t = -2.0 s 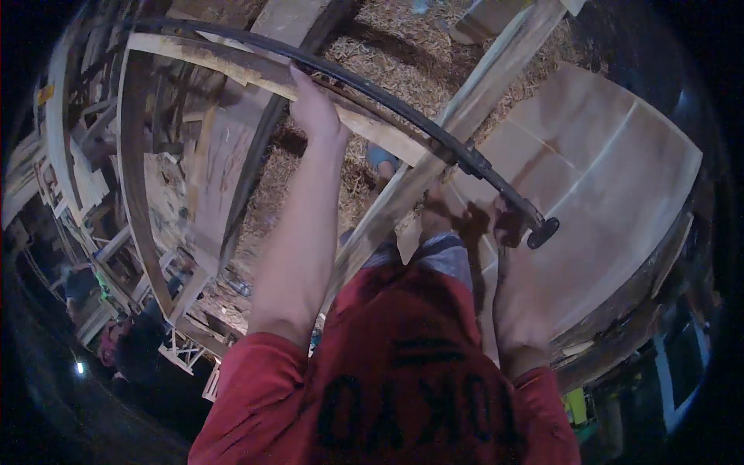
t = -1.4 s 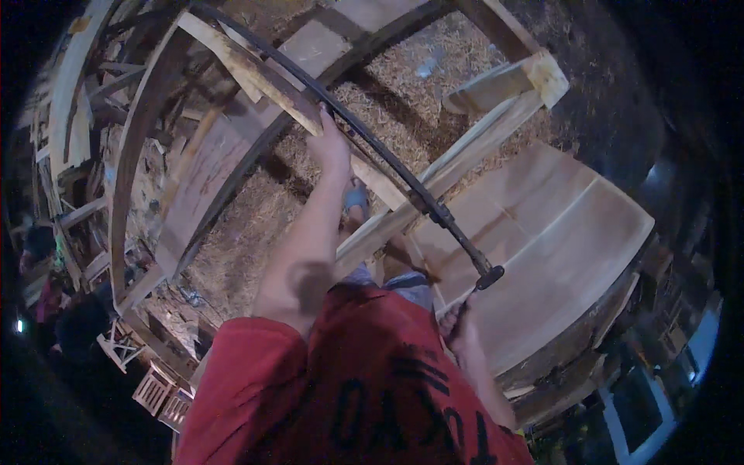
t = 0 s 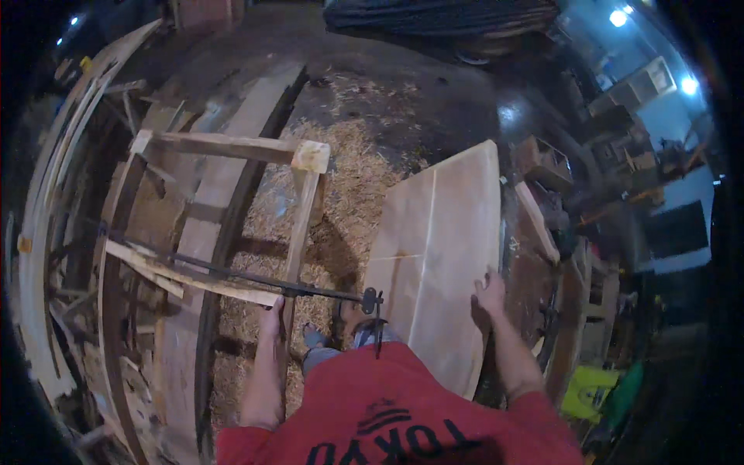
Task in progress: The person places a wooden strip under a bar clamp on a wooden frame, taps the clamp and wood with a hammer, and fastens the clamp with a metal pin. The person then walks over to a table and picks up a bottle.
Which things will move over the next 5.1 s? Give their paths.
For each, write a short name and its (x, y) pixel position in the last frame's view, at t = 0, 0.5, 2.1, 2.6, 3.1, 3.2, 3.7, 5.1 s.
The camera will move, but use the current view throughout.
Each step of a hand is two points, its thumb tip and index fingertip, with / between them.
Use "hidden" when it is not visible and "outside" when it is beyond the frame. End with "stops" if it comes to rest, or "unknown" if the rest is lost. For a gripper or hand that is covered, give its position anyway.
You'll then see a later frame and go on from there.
claw hammer with orange handle: hidden hidden hidden (118, 20) (118, 20) (118, 20) (118, 20) (33, 129)
wooden strip with brown stain: (186, 277) (180, 298) stops
left hand: (282, 296)/(273, 289) (290, 313)/(267, 314) (376, 350)/(383, 353) (303, 174)/(287, 192) (310, 191)/(302, 209) (305, 183)/(297, 203) (202, 170)/(207, 177) unknown
right hand: (477, 279)/(489, 263) (478, 243)/(484, 222) (341, 143)/(338, 140) (343, 79)/(342, 79) (310, 84)/(311, 83) (299, 82)/(300, 82) (231, 74)/(232, 76) (56, 132)/(59, 139)

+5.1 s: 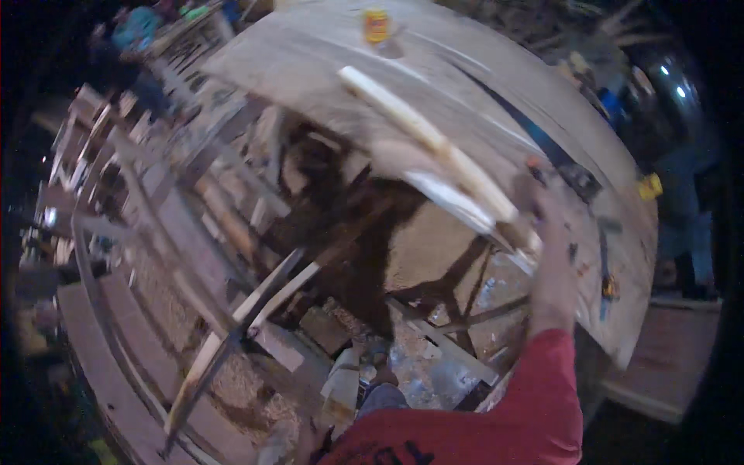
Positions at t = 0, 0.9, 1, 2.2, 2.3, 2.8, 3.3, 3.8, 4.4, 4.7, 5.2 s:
claw hammer with orange handle: (538, 174) (259, 360) (153, 365) (215, 346) (183, 350) (211, 319) (229, 307) (234, 306) (255, 336) (238, 393) (231, 392)
wooden strip with brown stain: (195, 372) (204, 380) (213, 380) (217, 377) (220, 378) (222, 375) (221, 375) (221, 376) (219, 376) (212, 381) (235, 348)
right hand: (551, 156)/(535, 162) (473, 306)/(482, 290) (355, 345)/(362, 344) (229, 348)/(232, 338) (251, 334)/(251, 324) (240, 294)/(236, 288) (231, 307)/(226, 301) (233, 305)/(230, 297) (228, 334)/(223, 324) (288, 402)/(292, 390) (245, 393)/(249, 392)

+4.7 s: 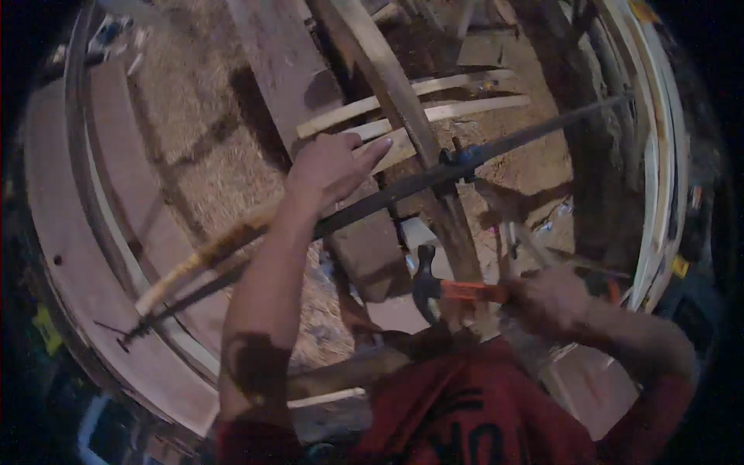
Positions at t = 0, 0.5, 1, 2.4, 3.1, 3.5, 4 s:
claw hammer with orange handle: (479, 292) (377, 258) (380, 237) (382, 226) (376, 197) (379, 199) (369, 230)
wooden strip with brown stain: (262, 221) (340, 172) (403, 147) (208, 251) (246, 230) stops
left hand: (392, 144)/(358, 153) (418, 125)/(386, 122) (427, 135)/(389, 144) (419, 126)/(384, 134) (361, 194)/(346, 160) (355, 193)/(346, 153) (373, 187)/(354, 153)
right hand: (517, 309)/(518, 289) (357, 262)/(358, 261) (345, 233)/(358, 228) (352, 239)/(360, 232) (360, 215)/(359, 209) (358, 215)/(356, 213) (359, 233)/(361, 230)

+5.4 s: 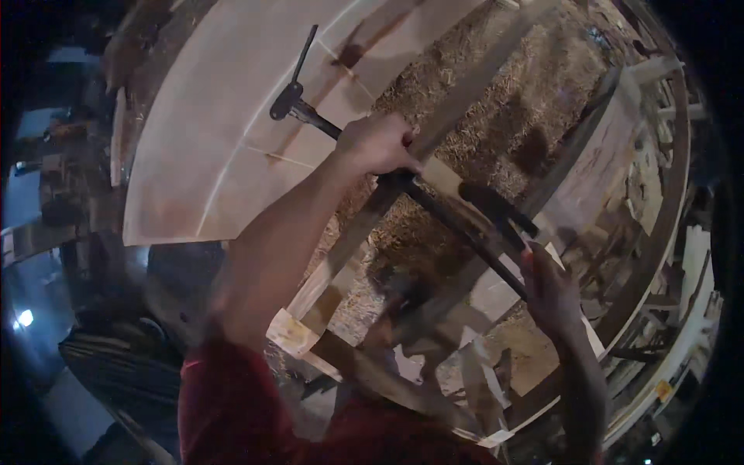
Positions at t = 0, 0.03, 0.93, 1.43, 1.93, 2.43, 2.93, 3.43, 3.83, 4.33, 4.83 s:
claw hammer with orange handle: (523, 248) (514, 238) (515, 238) (505, 247) (518, 238) (574, 370) (585, 390) (578, 385) (584, 388) (525, 418) (558, 395)
wooden strip with brown stain: (477, 207) (477, 207) (477, 207) (477, 207) (477, 207) (477, 207) (560, 293) (570, 305) (569, 301) (559, 292) (573, 286)
left hand: (415, 168)/(401, 146) (417, 168)/(401, 146) (419, 170)/(405, 148) (418, 168)/(405, 146) (413, 167)/(400, 152) (390, 151)/(385, 127) (576, 332)/(591, 311) (573, 332)/(584, 316) (572, 329)/(584, 314) (599, 338)/(587, 319) (497, 200)/(478, 162)
right hand: (531, 274)/(535, 251) (523, 263)/(527, 243) (514, 256)/(517, 236) (510, 261)/(512, 239) (519, 271)/(522, 252) (564, 383)/(572, 381) (578, 403)/(578, 406) (574, 398)/(575, 400) (579, 400)/(580, 402) (522, 428)/(522, 426) (550, 409)/(549, 401)

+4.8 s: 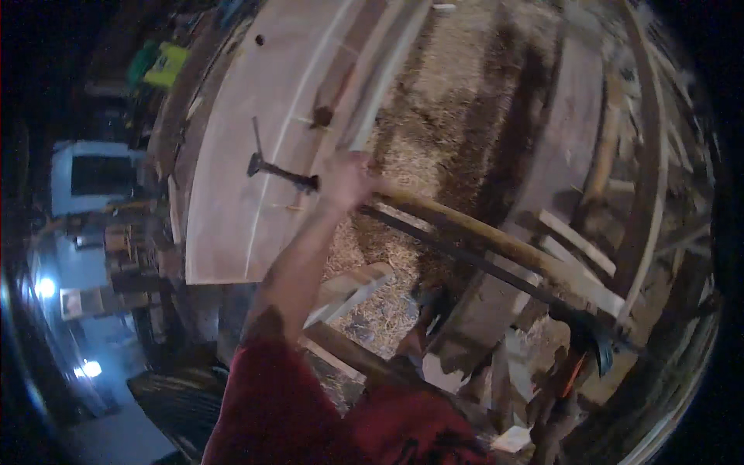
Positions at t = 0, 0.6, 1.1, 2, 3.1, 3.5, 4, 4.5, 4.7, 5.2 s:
claw hammer with orange handle: (574, 374) (389, 190) (391, 184) outside outside stops
left hand: (391, 178)/(373, 158) (335, 177)/(326, 175) (337, 174)/(334, 168) (498, 346)/(497, 339) unknown
right hand: (559, 392)/(560, 382) (410, 211)/(413, 195) (415, 206)/(420, 197) outside outside outside outside outside outside outside

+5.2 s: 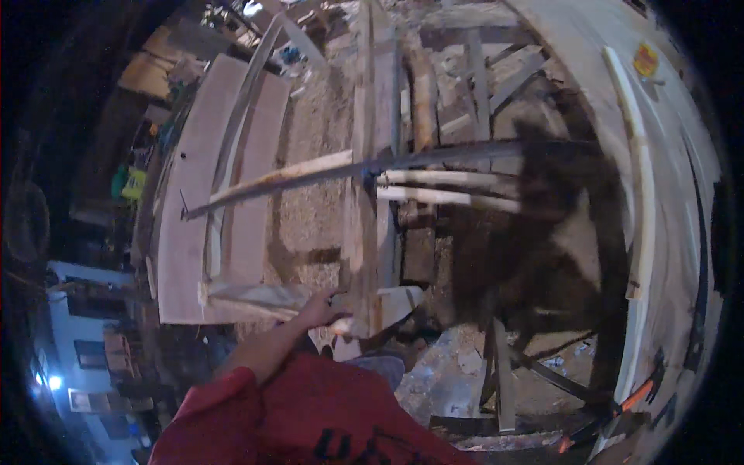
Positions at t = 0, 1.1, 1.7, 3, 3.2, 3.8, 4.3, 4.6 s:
claw hammer with orange handle: (634, 399) (634, 399) (634, 399) (487, 352) (479, 362) (488, 385) (477, 407) (489, 406)
small bunch of metal nails: hidden (438, 341) (423, 355) (338, 319) (339, 321) (346, 314) (318, 339) (291, 358)
left hand: (353, 309)/(344, 289) (438, 337)/(457, 330) (425, 353)/(443, 316) (331, 315)/(344, 306) (334, 317)/(345, 306) (346, 316)/(353, 308) (318, 340)/(327, 329) (294, 354)/(303, 346)
right hand: (656, 401)/(651, 413) (470, 377)/(468, 363) (563, 398)/(570, 393) (457, 379)/(468, 383) (451, 386)/(461, 391) (468, 407)/(480, 406) (454, 422)/(475, 416) (475, 420)/(490, 418)

